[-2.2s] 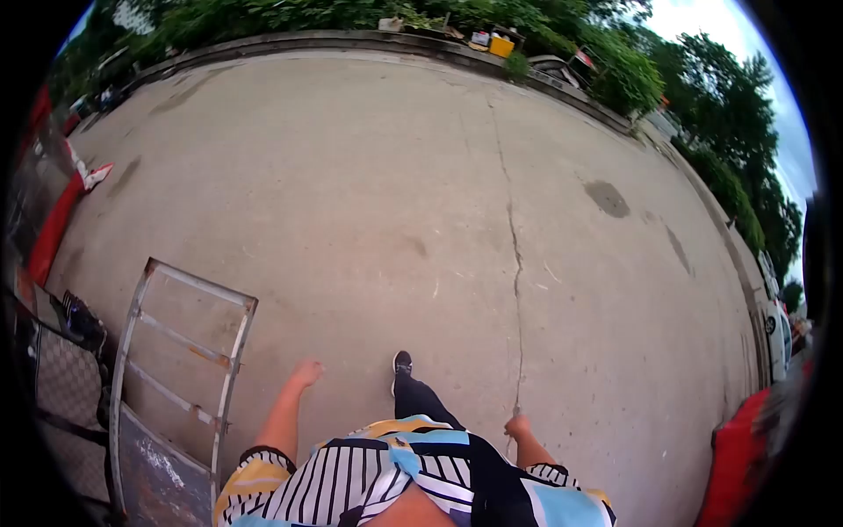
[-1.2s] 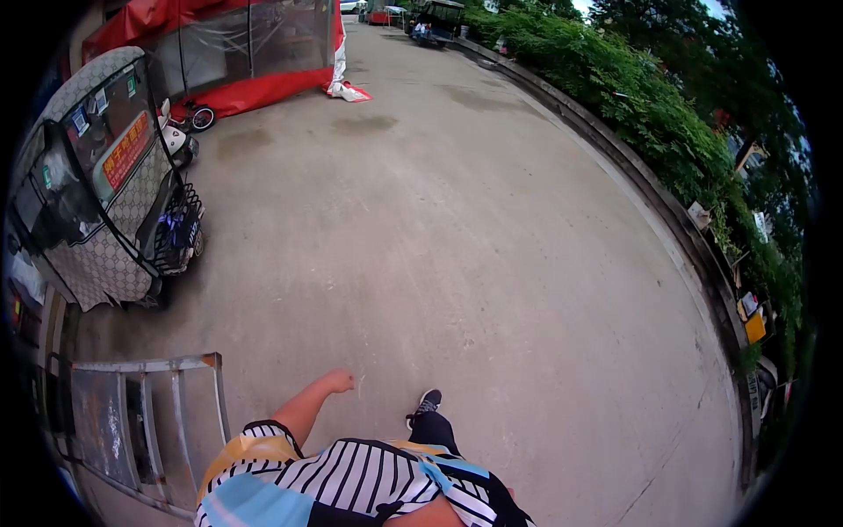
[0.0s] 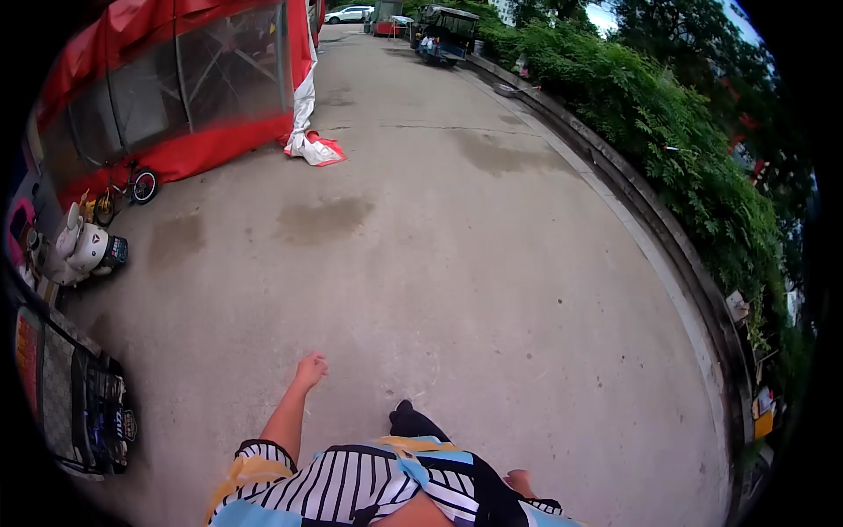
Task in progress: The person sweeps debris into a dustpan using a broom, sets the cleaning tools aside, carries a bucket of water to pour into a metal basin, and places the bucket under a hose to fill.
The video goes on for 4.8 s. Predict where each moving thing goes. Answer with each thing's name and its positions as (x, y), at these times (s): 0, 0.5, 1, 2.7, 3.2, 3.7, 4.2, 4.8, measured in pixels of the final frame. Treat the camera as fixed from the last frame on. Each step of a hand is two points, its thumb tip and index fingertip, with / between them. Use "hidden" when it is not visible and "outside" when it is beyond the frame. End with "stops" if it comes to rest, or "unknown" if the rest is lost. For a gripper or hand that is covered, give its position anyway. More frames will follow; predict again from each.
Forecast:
left hand: (325, 370)/(322, 363) (312, 288)/(310, 291) (379, 136)/(375, 138) unknown
right hand: (506, 470)/(504, 470) (439, 210)/(438, 210) (467, 176)/(465, 177) unknown

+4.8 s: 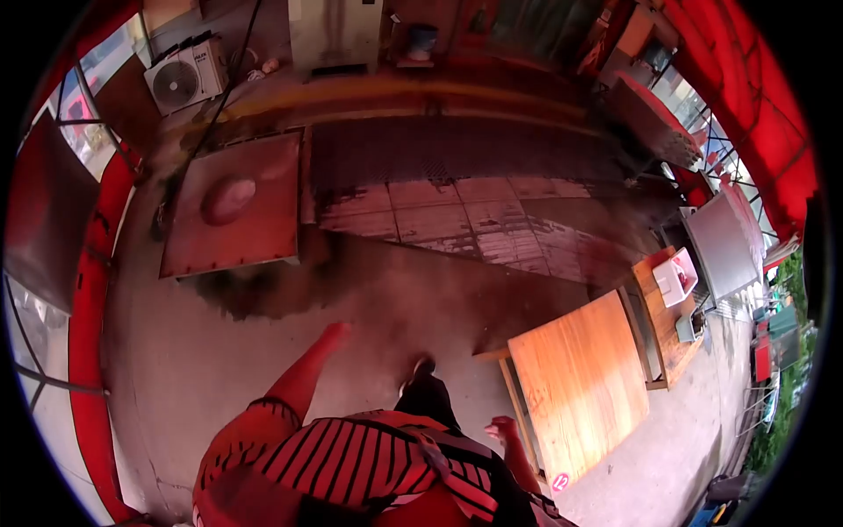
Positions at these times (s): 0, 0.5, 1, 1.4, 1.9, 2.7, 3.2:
left hand: (350, 333)/(349, 329) (348, 231)/(345, 234) (414, 81)/(412, 83) (411, 76)/(408, 77) (408, 66)/(406, 68) (422, 34)/(418, 35) (424, 36)/(420, 36)
right hand: (491, 424)/(492, 419) (494, 198)/(494, 195) (486, 116)/(485, 118) (488, 81)/(488, 83) (454, 39)/(454, 42) (457, 32)/(457, 33) (440, 31)/(439, 33)

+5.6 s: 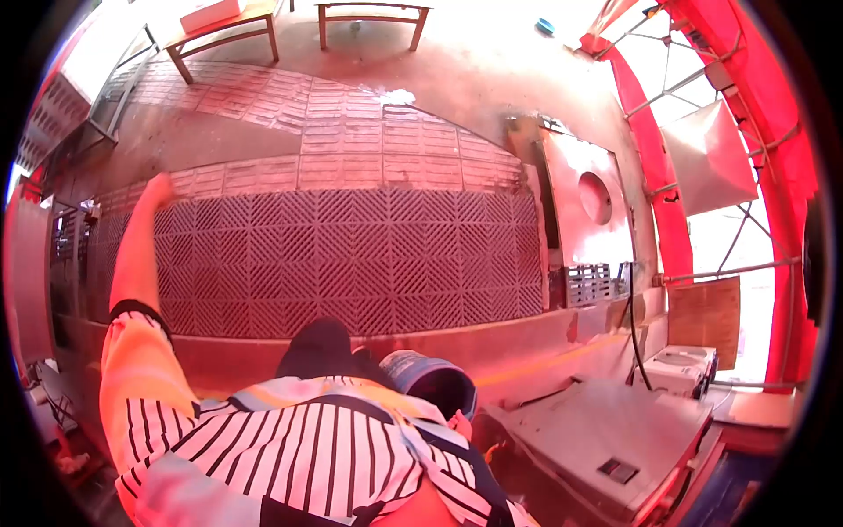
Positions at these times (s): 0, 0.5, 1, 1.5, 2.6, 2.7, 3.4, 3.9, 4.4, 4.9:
blue plastic bucket: (428, 385) (507, 138) (516, 27) outside outside outside outside outside outside outside
left hand: (168, 190)/(168, 189) (306, 34)/(303, 35) outside outside outside outside outside outside outside outside
right hand: (459, 410)/(459, 419) (511, 174)/(512, 176) (531, 55)/(532, 55) outside outside outside outside outside outside outside

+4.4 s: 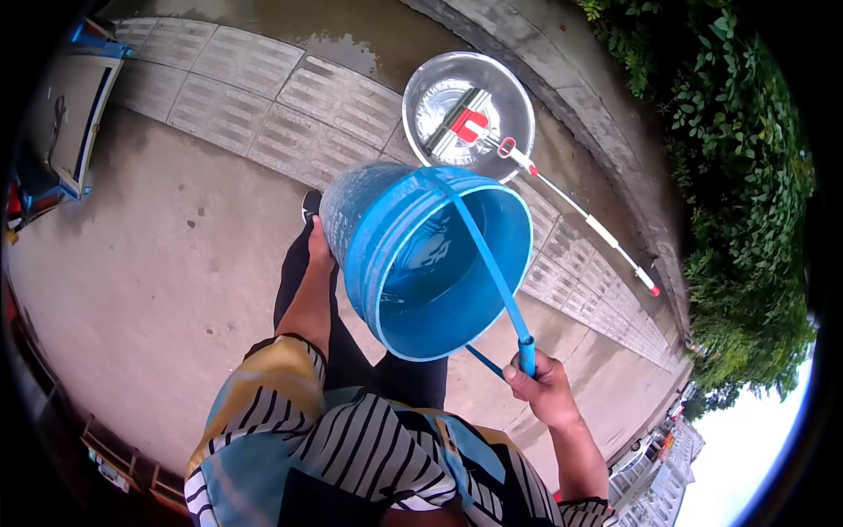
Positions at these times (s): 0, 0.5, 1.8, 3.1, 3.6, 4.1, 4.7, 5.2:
blue plastic bucket: (424, 257) (413, 177) (456, 185) (328, 334) (380, 317) (254, 430) (220, 505) (233, 521)
left hand: (315, 216)/(333, 218) (330, 230)/(338, 241) (407, 238)/(405, 247) (238, 487)/(227, 484) (424, 487)/(426, 483) outside (366, 525)/(366, 524) outside
right hand: (507, 365)/(517, 374) (449, 196)/(463, 200) (492, 175)/(498, 174) (337, 307)/(352, 310) (371, 288)/(379, 294) (242, 427)/(244, 427) (204, 508)/(206, 508) (214, 522)/(216, 524)

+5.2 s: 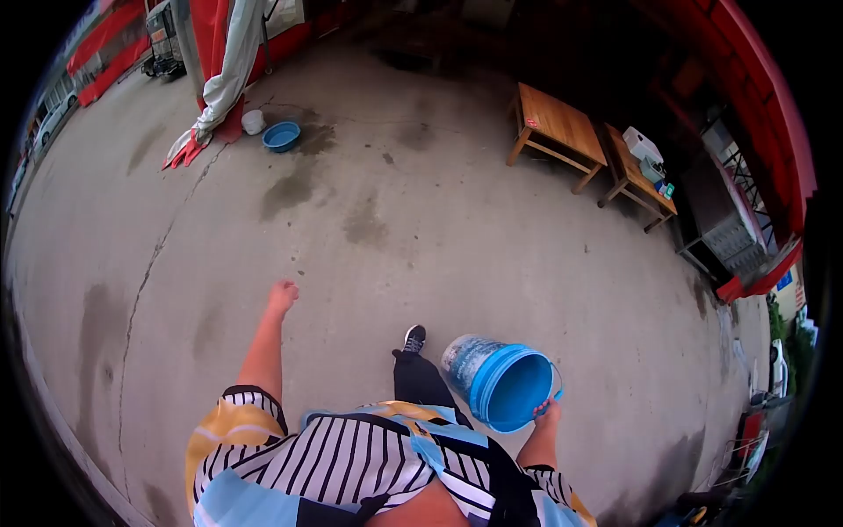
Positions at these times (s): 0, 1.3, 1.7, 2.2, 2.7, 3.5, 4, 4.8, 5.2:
blue plastic bucket: (501, 382) (485, 88) (487, 58) (505, 55) (524, 65) (543, 44) (540, 29) stops
left hand: (295, 294)/(293, 290) (410, 59)/(407, 60) (392, 61)/(393, 62) (473, 21)/(471, 21) (453, 30)/(454, 31) (503, 24)/(502, 24) (513, 21)/(512, 22) (522, 21)/(521, 22) (525, 22)/(524, 23)
right hand: (550, 398)/(547, 402) (499, 57)/(498, 59) (498, 33)/(499, 35) (512, 35)/(513, 36) (529, 47)/(530, 47) (544, 30)/(545, 30) (543, 19)/(543, 20) (542, 14)/(542, 15) outside

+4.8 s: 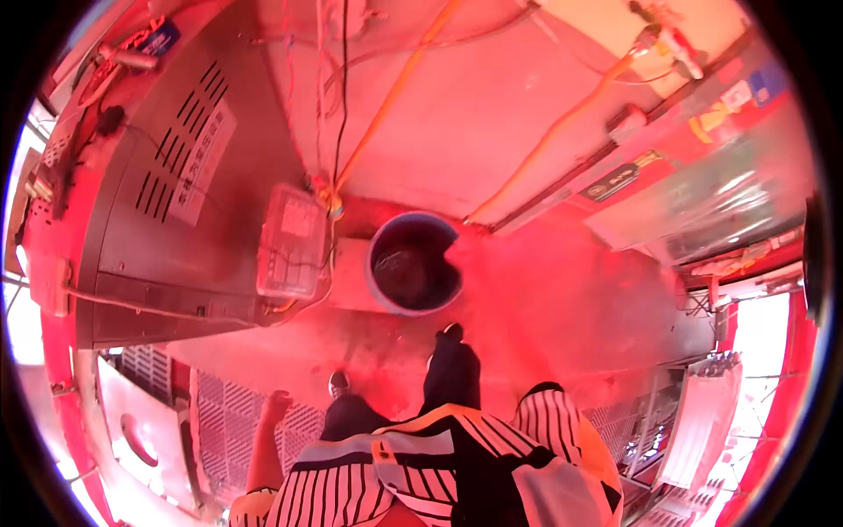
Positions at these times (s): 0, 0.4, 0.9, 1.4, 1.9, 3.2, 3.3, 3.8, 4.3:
left hand: (289, 403)/(287, 396) (313, 367)/(311, 365) (405, 300)/(393, 293) (404, 290)/(393, 286) (326, 341)/(323, 339) (275, 373)/(272, 375) (277, 372)/(271, 373) (365, 344)/(361, 338) (553, 316)/(556, 301)
right hand: (452, 258)/(454, 247) (665, 12)/outside (678, 15)/(668, 13) (631, 207)/(617, 205) (515, 431)/(511, 434) (478, 422)/(482, 425) (479, 427)/(484, 429) (495, 464)/(495, 465) (579, 426)/(584, 424)

